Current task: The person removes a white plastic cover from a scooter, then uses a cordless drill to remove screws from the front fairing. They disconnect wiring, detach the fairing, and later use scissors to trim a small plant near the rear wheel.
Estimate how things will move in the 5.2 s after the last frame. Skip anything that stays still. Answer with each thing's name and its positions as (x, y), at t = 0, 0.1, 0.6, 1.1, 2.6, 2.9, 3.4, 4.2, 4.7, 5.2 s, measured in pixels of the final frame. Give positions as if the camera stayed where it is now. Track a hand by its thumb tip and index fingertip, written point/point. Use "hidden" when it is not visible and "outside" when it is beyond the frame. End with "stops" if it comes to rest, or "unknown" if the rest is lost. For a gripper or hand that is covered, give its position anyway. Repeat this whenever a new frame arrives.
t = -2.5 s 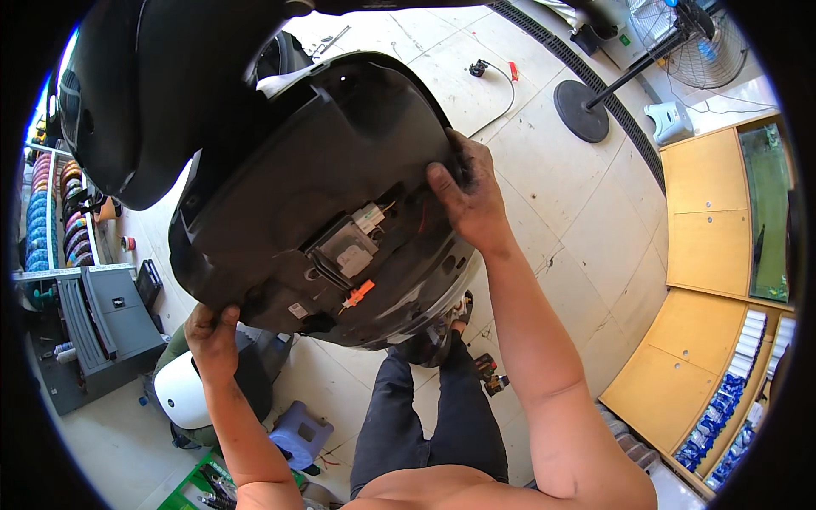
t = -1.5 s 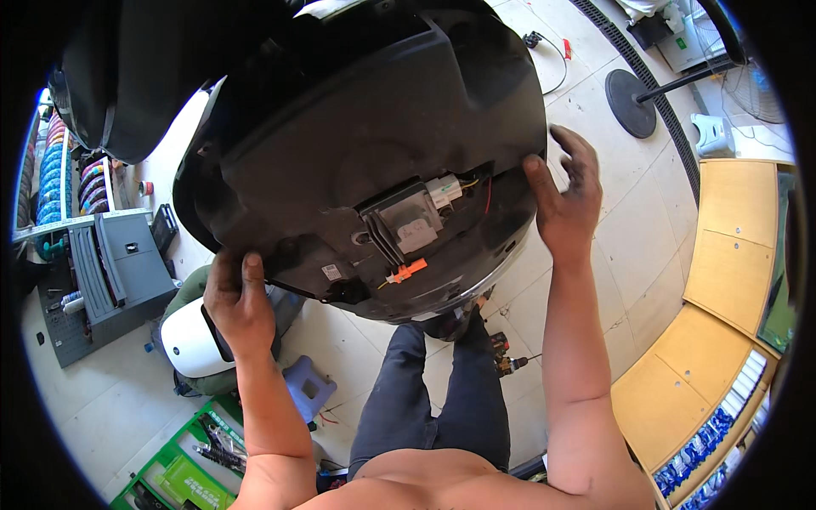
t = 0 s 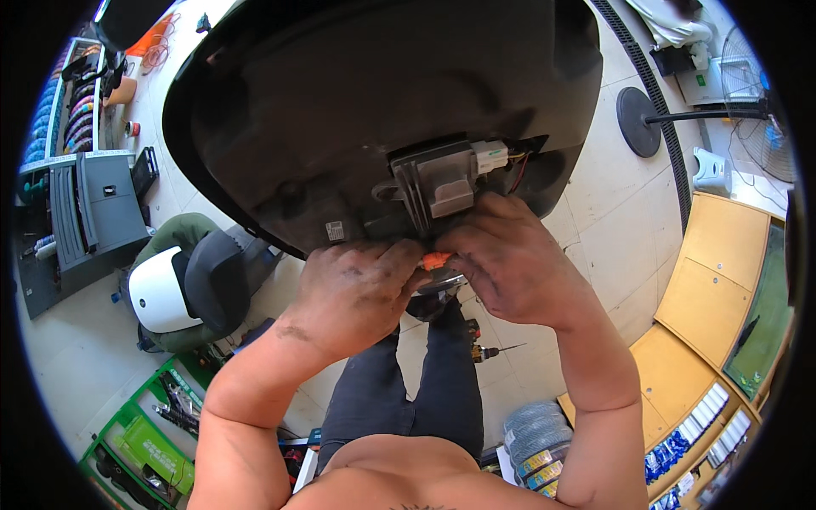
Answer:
orange wire connector: (435, 260) (435, 261) (432, 264) (436, 264) (429, 264) (435, 266) (458, 275) (473, 243) (484, 217) (490, 195)
small white wire connector: hidden hidden hidden hidden hidden hidden (384, 278) hidden hidden (402, 266)
left hand: (417, 278)/(416, 260) (414, 277)/(413, 263) (417, 283)/(411, 265) (421, 277)/(411, 266) (413, 288)/(397, 276) (412, 284)/(402, 277) (371, 297)/(379, 286) (448, 251)/(435, 249) (451, 215)/(439, 199) (456, 194)/(444, 173)
right hand: (462, 263)/(452, 251) (463, 263)/(453, 253) (463, 264)/(453, 257) (464, 261)/(458, 256) (450, 277)/(446, 258) (454, 279)/(450, 262) (476, 279)/(453, 268) (504, 209)/(504, 203) (488, 221)/(502, 207) (459, 190)/(480, 191)

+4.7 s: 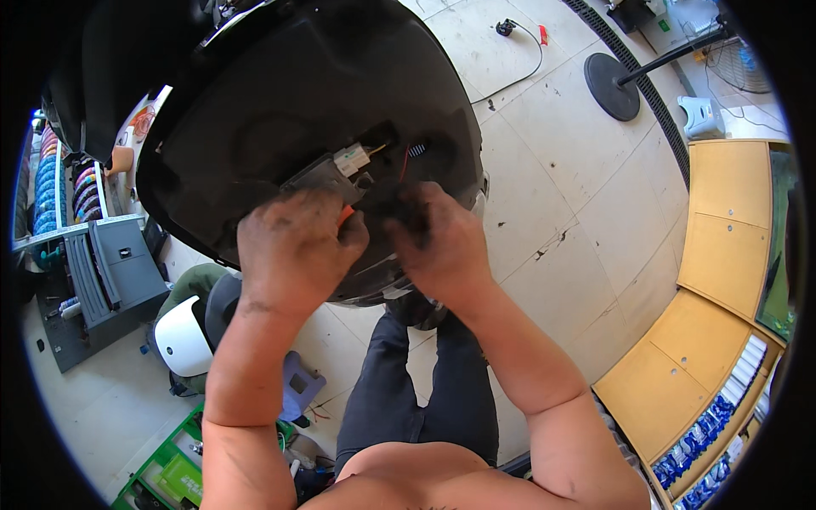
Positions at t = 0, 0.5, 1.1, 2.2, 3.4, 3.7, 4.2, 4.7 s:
black plastic scooter fairing panel: (306, 134) (306, 134) (306, 134) (306, 134) (297, 157) (302, 157) (303, 152) (310, 170)
orange wire connector: (345, 214) (353, 196) (383, 151) (426, 271) stops
left hand: (349, 220)/(335, 210) (352, 202)/(336, 187) (316, 266)/(311, 250) (289, 296)/(290, 294) (260, 269)/(240, 254) (268, 272)/(232, 254) (249, 275)/(232, 263) (223, 267)/(201, 251)
right hand: (396, 219)/(407, 203) (371, 197)/(386, 193) (390, 179)/(404, 173) (519, 181)/(521, 161) (463, 126)/(479, 98) (459, 127)/(479, 103) (485, 135)/(500, 116) (519, 79)/(491, 90)

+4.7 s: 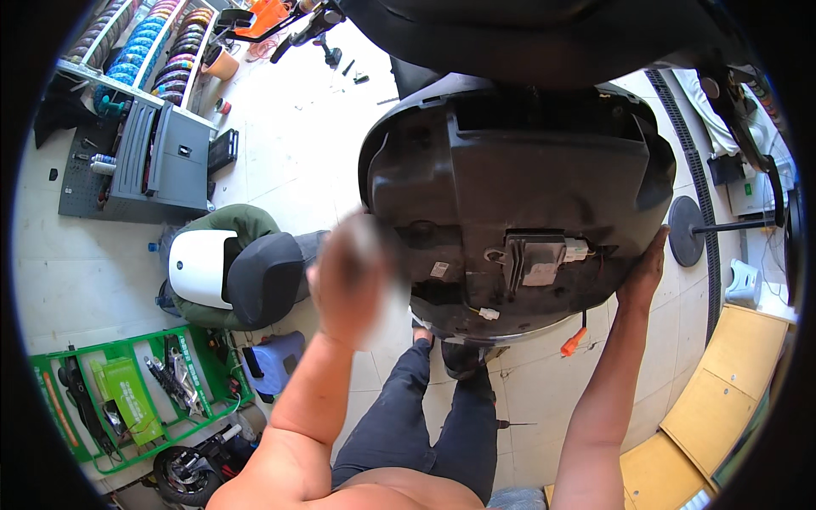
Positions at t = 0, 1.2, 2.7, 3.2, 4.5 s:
black plastic scooter fairing panel: (516, 210) (510, 309) (495, 312) (499, 310) (503, 310)
left hand: (383, 246)/(366, 216) (359, 277)/(348, 268) (343, 259)/(364, 263) (346, 260)/(368, 258) (347, 258)/(350, 257)
right hand: (670, 226)/(640, 217) (625, 319)/(615, 298) (615, 334)/(605, 308) stops

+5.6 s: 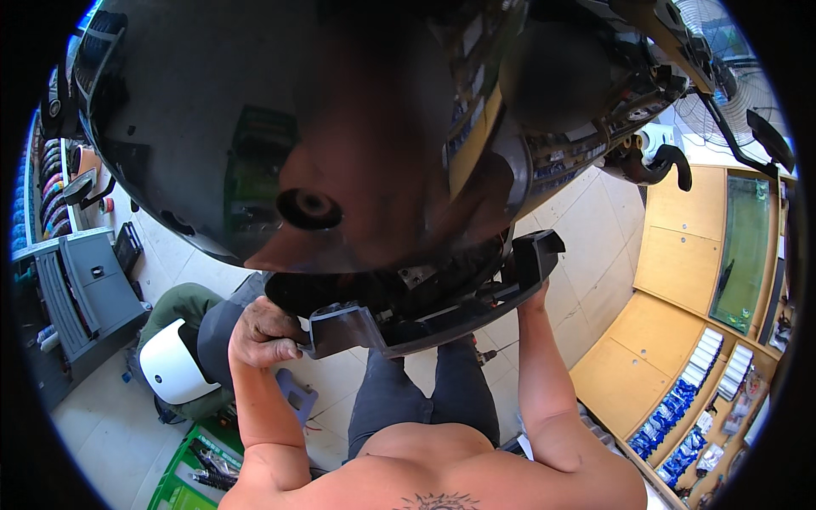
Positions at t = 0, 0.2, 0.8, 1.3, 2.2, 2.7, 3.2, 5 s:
right hand: (539, 261)/(518, 247) (542, 261)/(518, 246) (515, 271)/(517, 252) (523, 264)/(521, 249) (533, 262)/(523, 247) (539, 260)/(525, 243) (527, 261)/(521, 245) (538, 256)/(519, 244)

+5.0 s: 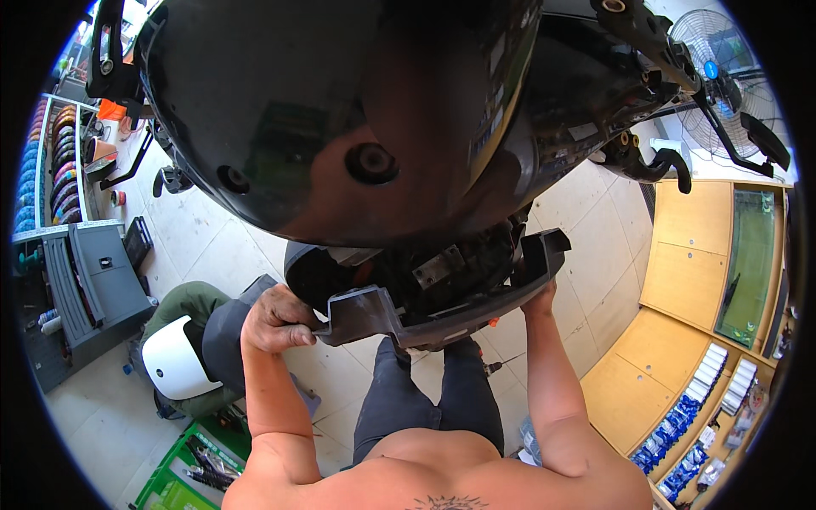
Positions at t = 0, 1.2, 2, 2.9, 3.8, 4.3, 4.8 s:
black plastic scooter fairing panel: (444, 321) (433, 283) (415, 271) (423, 248) stops
left hand: (314, 347)/(313, 330) (310, 318)/(313, 314) (312, 311)/(315, 305) (432, 392)/(436, 389) (632, 241)/(633, 232) (559, 238)/(550, 230) (584, 310)/(575, 309)
right hand: (546, 265)/(528, 253) (548, 224)/(533, 220) (539, 213)/(527, 213) (578, 290)/(574, 298) (616, 199)/(615, 208) (602, 149)/(592, 149) (570, 159)/(558, 165)

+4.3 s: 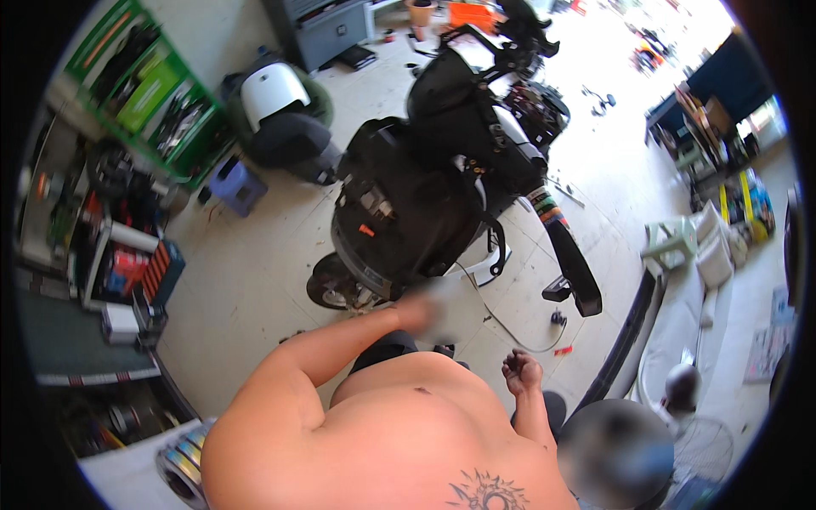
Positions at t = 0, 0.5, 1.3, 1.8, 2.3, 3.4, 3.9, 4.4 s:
black plastic scooter fairing panel: (405, 198) (405, 198) (405, 198) (410, 188) (413, 188) (413, 182) (409, 184) (415, 190)
left hand: (430, 316)/(434, 313) (373, 374)/(371, 369) (346, 274)/(348, 269) (386, 230)/(402, 205) (400, 225)/(412, 208) (399, 225)/(410, 212) (395, 224)/(402, 207) (390, 224)/(402, 204)
right hand: (517, 356)/(513, 349) (494, 313)/(486, 307) (454, 277)/(450, 278) (406, 227)/(415, 226) (415, 225)/(418, 231) (412, 227)/(407, 232) (401, 234)/(409, 232) (398, 228)/(408, 227)

